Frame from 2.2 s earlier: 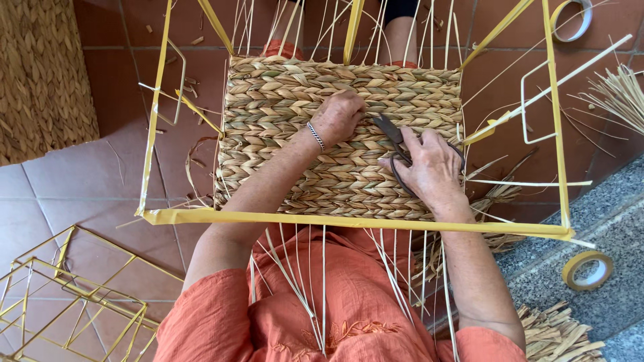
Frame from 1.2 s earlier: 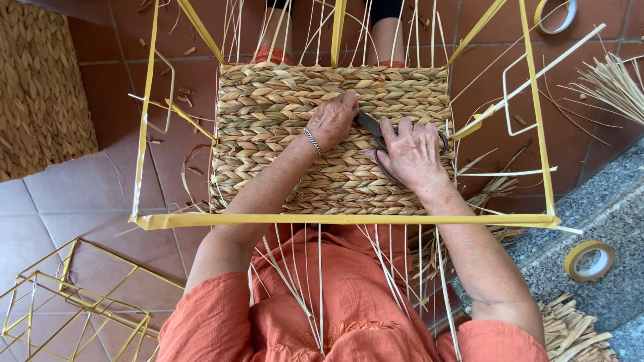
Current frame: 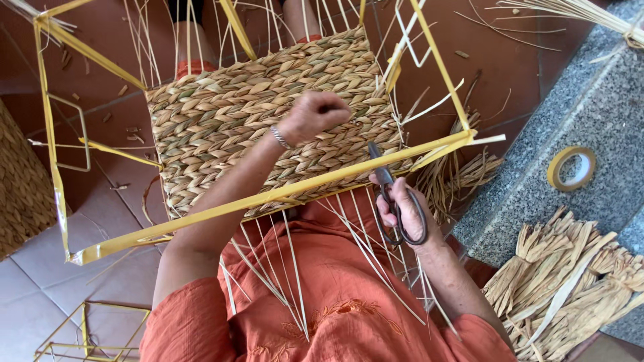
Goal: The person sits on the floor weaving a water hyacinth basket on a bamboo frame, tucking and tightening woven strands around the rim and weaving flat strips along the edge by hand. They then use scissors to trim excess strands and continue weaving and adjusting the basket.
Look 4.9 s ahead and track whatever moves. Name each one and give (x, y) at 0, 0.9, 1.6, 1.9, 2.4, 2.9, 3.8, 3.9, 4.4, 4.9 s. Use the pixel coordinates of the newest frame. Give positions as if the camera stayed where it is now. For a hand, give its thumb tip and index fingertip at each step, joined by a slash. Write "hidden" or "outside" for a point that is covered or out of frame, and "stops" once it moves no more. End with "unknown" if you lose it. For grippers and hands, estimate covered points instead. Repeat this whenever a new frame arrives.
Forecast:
black metal scissors: (388, 193) (397, 173) (384, 187) (392, 191) (394, 190) (394, 184) (396, 190) (396, 187) (398, 178) (399, 179)
left hand: (348, 115)/(347, 112) (387, 128)/(388, 125) (380, 119)/(381, 118) (402, 132)/(407, 127) (392, 139)/(395, 136) (391, 142)/(390, 138) (402, 136)/(402, 134) (402, 135)/(402, 133) (396, 135)/(396, 133) (396, 135)/(395, 133)
right hand: (401, 182)/(372, 180) (421, 157)/(380, 166) (407, 172)/(369, 178) (414, 185)/(374, 186) (419, 184)/(375, 184) (419, 175)/(376, 176) (424, 187)/(377, 183) (424, 183)/(377, 179) (427, 172)/(383, 170) (428, 169)/(384, 170)

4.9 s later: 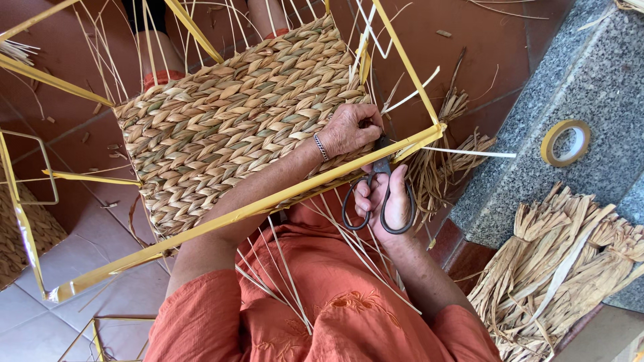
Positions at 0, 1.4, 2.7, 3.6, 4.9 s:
woven basket with yellow frame: (248, 128) (209, 166) (226, 176) (200, 188) (212, 182)
black metal scissors: (381, 176) (347, 197) (338, 211) (211, 264) (262, 267)
left hand: (376, 130)/(375, 128) (155, 289)/(154, 286) (186, 246)/(186, 239) (183, 245)/(192, 239) (173, 245)/(180, 242)
right hand: (409, 165)/(366, 168) (342, 191)/(333, 185) (332, 231)/(331, 203) (196, 285)/(204, 251) (253, 286)/(250, 253)

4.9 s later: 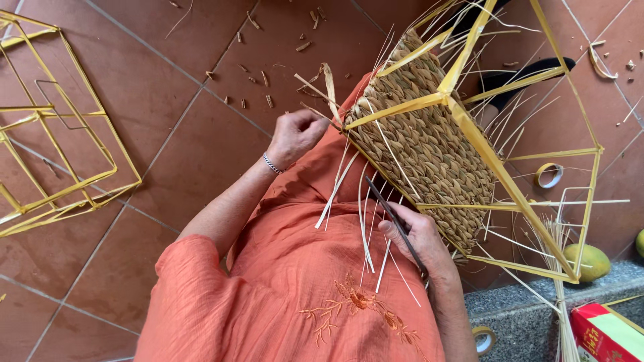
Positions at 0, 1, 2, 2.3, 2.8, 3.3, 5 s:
woven basket with yellow frame: (428, 146) (420, 157) (446, 168) (451, 155) (447, 151) (465, 170) (523, 189)
black metal scissors: (399, 223) (447, 302) hidden hidden hidden hidden hidden
left hand: (323, 125)/(321, 128) (324, 111)/(324, 108) (343, 125)/(341, 120) (355, 123)/(356, 101) (359, 120)/(365, 114) (385, 143)/(388, 133) (560, 151)/(538, 140)
right hand: (379, 225)/(386, 204) (445, 288)/(444, 289) (458, 272)/(463, 265) (467, 259)/(481, 247) (465, 252)/(476, 245) (428, 241)/(433, 234) (406, 214)/(414, 206)

